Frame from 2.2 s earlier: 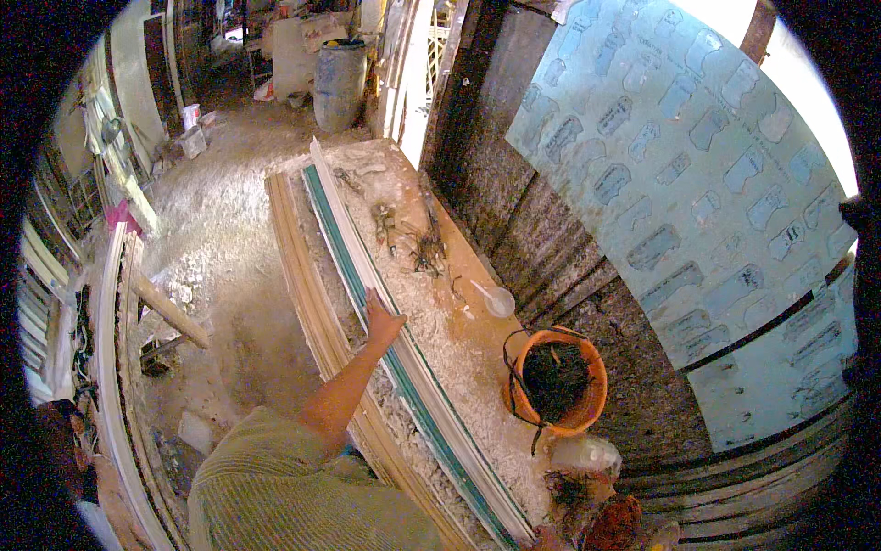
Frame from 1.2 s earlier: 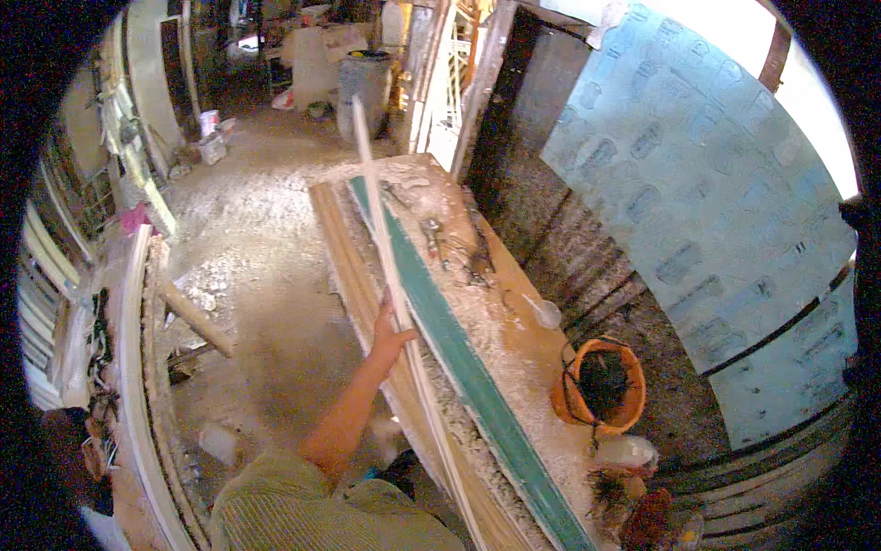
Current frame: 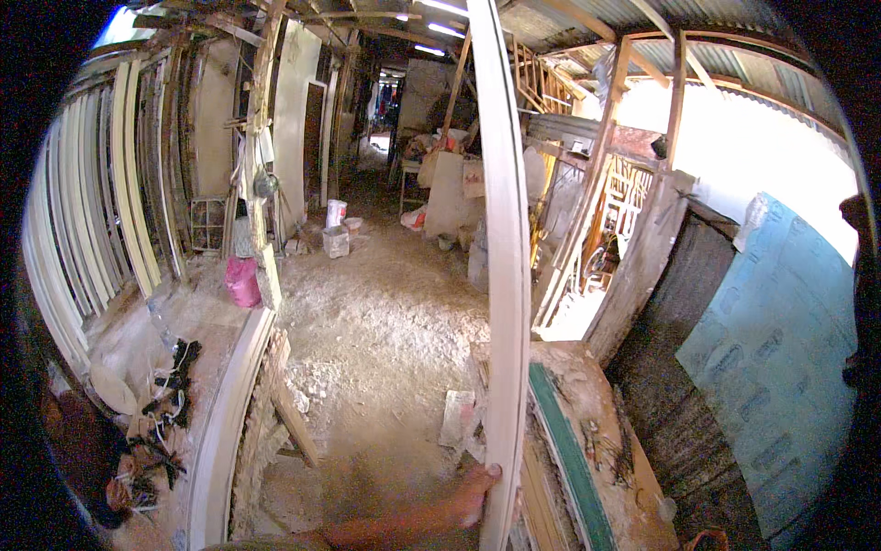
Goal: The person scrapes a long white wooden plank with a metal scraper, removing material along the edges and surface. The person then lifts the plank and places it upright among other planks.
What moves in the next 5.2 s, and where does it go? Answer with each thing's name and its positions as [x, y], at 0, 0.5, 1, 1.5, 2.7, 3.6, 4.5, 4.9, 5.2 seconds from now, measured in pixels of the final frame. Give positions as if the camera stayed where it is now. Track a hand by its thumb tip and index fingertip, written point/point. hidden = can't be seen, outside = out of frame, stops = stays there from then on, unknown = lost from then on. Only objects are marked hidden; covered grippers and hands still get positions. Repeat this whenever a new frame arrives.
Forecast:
long white molded plank: [509, 303] [449, 219] [348, 180] [229, 190] [126, 194] [77, 185] hidden hidden hidden
left hand: [492, 467]/[512, 479] [411, 242]/[428, 255] [340, 164]/[349, 175] [265, 157]/[274, 162] [150, 178]/[147, 182] [87, 213]/[84, 214] [54, 248]/[52, 252] [52, 235]/[49, 238] [49, 237]/[45, 239]
right hand: [484, 546]/[489, 540] [443, 456]/[448, 453] [389, 341]/[391, 339] [326, 277]/[328, 278] [187, 256]/[186, 258] [113, 254]/[114, 255] [75, 286]/[76, 289] [66, 269]/[61, 270] [56, 243]/[54, 241]

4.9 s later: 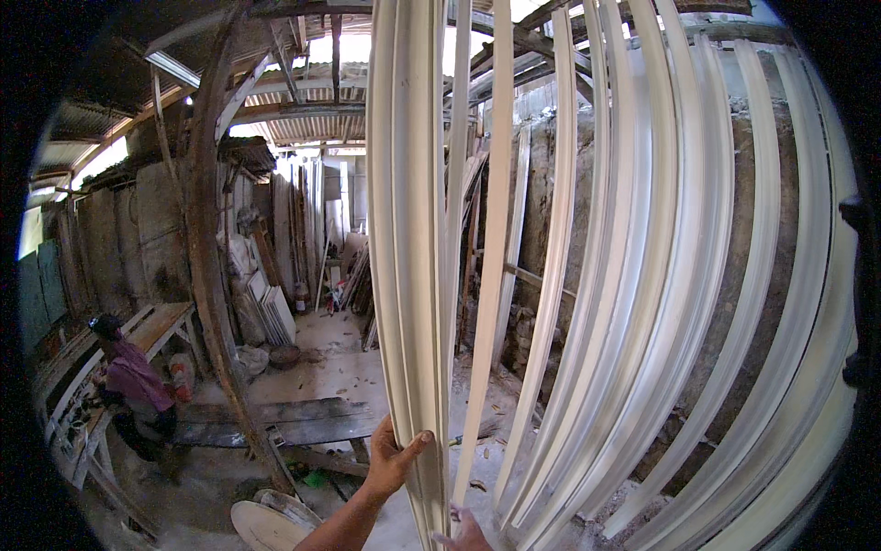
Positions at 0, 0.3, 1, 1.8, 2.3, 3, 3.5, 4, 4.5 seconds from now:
long white molded plank: [410, 289] [436, 224] [442, 183] [456, 173] [451, 179] [452, 186] [456, 197] [532, 209] [747, 275]
long cream molded plank: [493, 255] [493, 255] [513, 180] [552, 188] [557, 193] [561, 189] [544, 220] [560, 352] hidden
left hand: [425, 434]/[416, 417] [446, 414]/[420, 391] [434, 402]/[439, 394] [444, 414]/[438, 398] [440, 413]/[434, 399] [438, 411]/[433, 397] [440, 414]/[448, 414] [481, 431]/[478, 417] [597, 497]/[595, 460]
right hand: [438, 536]/[453, 511] [444, 474]/[466, 458] [496, 444]/[500, 436] [553, 332]/[543, 323] [549, 356]/[531, 341] [559, 352]/[537, 335] [537, 383]/[518, 373] [550, 403]/[539, 391] [536, 550]/[555, 543]

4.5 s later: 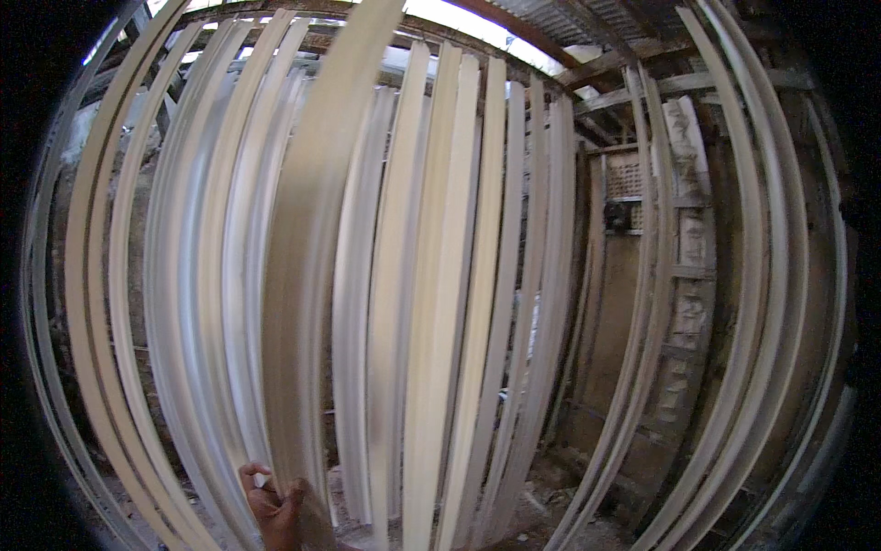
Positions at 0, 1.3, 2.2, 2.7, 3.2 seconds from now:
long white molded plank: [303, 275] [655, 270] [646, 287] [671, 278] [665, 277]
left hand: [303, 490]/[270, 471] [455, 401]/[421, 381] [440, 487]/[410, 464] outside/[373, 534] outside/[414, 537]
right hand: outside/[321, 550] [632, 395]/[631, 393] [620, 447]/[618, 447] [651, 421]/[642, 428] [647, 423]/[641, 425]

